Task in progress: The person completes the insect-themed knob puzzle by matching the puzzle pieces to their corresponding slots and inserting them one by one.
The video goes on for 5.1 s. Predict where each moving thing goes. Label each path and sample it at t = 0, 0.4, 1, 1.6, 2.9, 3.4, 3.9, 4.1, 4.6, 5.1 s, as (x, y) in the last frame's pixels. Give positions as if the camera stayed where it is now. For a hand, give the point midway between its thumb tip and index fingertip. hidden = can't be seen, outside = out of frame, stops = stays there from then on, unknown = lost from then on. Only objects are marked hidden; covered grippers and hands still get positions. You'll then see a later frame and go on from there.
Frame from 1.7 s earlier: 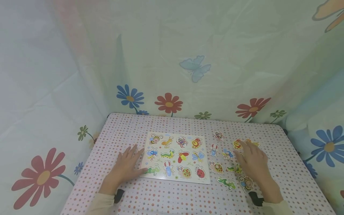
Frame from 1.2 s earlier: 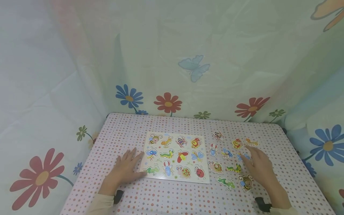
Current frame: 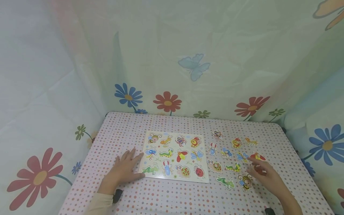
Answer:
bee puzzle piece: (245, 182) (245, 182) (245, 182) (245, 182) (232, 168) (216, 156) (199, 146) (193, 143) (176, 139) (160, 135)
right hand: (254, 163) (253, 169) (250, 182) (251, 182) (239, 167) (225, 155) (208, 146) (202, 143) (184, 138) (167, 134)

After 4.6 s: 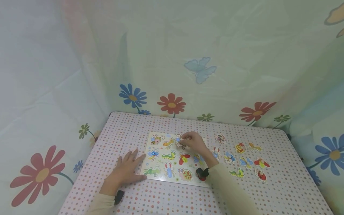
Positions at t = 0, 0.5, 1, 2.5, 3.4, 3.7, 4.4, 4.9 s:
bee puzzle piece: (180, 141) (163, 136) (155, 138) stops
right hand: (188, 141) (170, 136) (164, 138) (162, 140) (172, 136) (184, 136) (218, 141) (243, 142)

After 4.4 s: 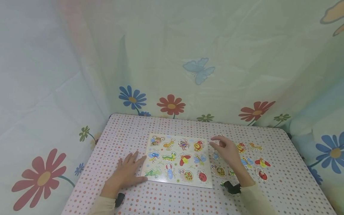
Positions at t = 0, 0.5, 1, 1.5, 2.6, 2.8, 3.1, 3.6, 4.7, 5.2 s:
orange ant puzzle piece: (256, 146) (256, 146) (256, 146) (256, 146) (255, 146) (255, 146) (252, 145) (236, 143) (198, 142) (188, 141)
right hand: (218, 141) (243, 142) (262, 140) (267, 143) (265, 146) (266, 146) (263, 144) (244, 141) (207, 140) (196, 140)

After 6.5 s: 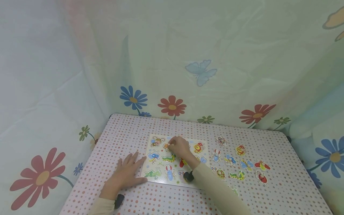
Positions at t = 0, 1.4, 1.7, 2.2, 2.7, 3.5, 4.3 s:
right hand: (176, 145) (181, 142) (186, 144) (197, 145) (213, 143) (232, 137) (232, 137)

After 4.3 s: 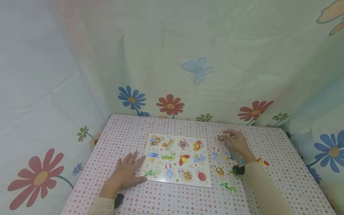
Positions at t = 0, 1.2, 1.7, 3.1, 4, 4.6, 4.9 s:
purple spider puzzle piece: (220, 138) (220, 138) (216, 140) (189, 139) (183, 145) stops
right hand: (231, 134) (228, 138) (225, 139) (197, 139) (190, 143) stops

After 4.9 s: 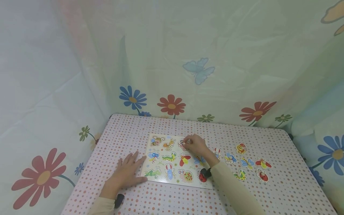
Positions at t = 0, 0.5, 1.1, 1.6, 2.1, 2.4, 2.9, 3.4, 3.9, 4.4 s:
right hand: (191, 144) (191, 143) (191, 144) (192, 142) (203, 140) (210, 140) (225, 140) (242, 140) (250, 143) (250, 147)

